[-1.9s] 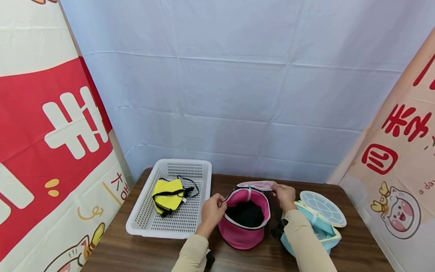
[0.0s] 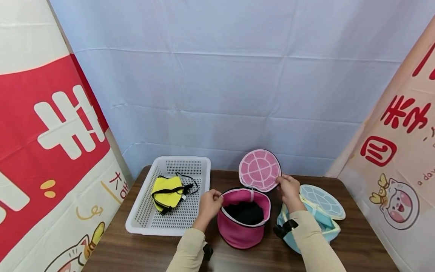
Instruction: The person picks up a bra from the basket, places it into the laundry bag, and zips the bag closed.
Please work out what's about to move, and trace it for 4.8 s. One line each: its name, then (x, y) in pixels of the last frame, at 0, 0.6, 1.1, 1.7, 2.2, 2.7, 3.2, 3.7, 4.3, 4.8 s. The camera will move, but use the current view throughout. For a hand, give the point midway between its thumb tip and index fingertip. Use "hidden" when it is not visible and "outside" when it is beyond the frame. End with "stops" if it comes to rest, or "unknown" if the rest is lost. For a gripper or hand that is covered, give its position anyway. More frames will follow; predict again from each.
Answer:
right hand: (282, 177) (283, 174) (280, 174) (279, 178) (278, 180) (277, 184) (277, 189) (275, 194) (274, 197) (274, 188)

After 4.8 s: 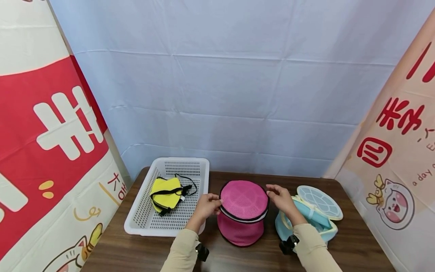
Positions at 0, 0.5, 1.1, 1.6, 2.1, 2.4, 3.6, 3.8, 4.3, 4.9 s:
left hand: (227, 199) (226, 200) (226, 201) (228, 202) (226, 196) (226, 193) (231, 185) (233, 187) stops

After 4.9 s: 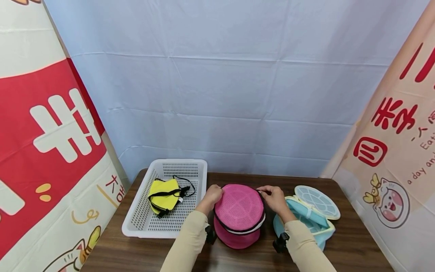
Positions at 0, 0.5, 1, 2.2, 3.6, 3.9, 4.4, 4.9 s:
left hand: (228, 190) (225, 189) (223, 188) (219, 190) (222, 185) (226, 181) (230, 179) (230, 178)
right hand: (264, 190) (265, 192) (266, 194) (269, 202) stops

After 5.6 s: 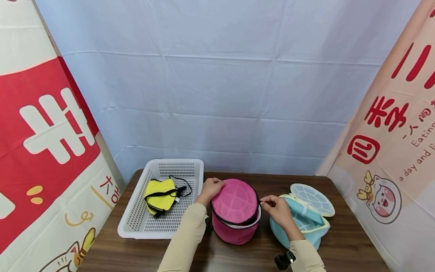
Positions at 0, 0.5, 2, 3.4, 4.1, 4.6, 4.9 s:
left hand: (229, 183) (230, 185) (226, 187) (219, 188) (220, 193) (221, 189) (223, 182)

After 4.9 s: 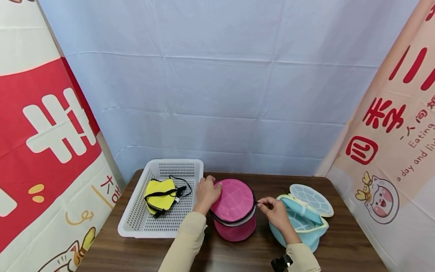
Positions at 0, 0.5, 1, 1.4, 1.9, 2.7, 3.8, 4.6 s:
left hand: (223, 182) (228, 177) (232, 179) (230, 179) (228, 184) (226, 185) (219, 187) (220, 187)

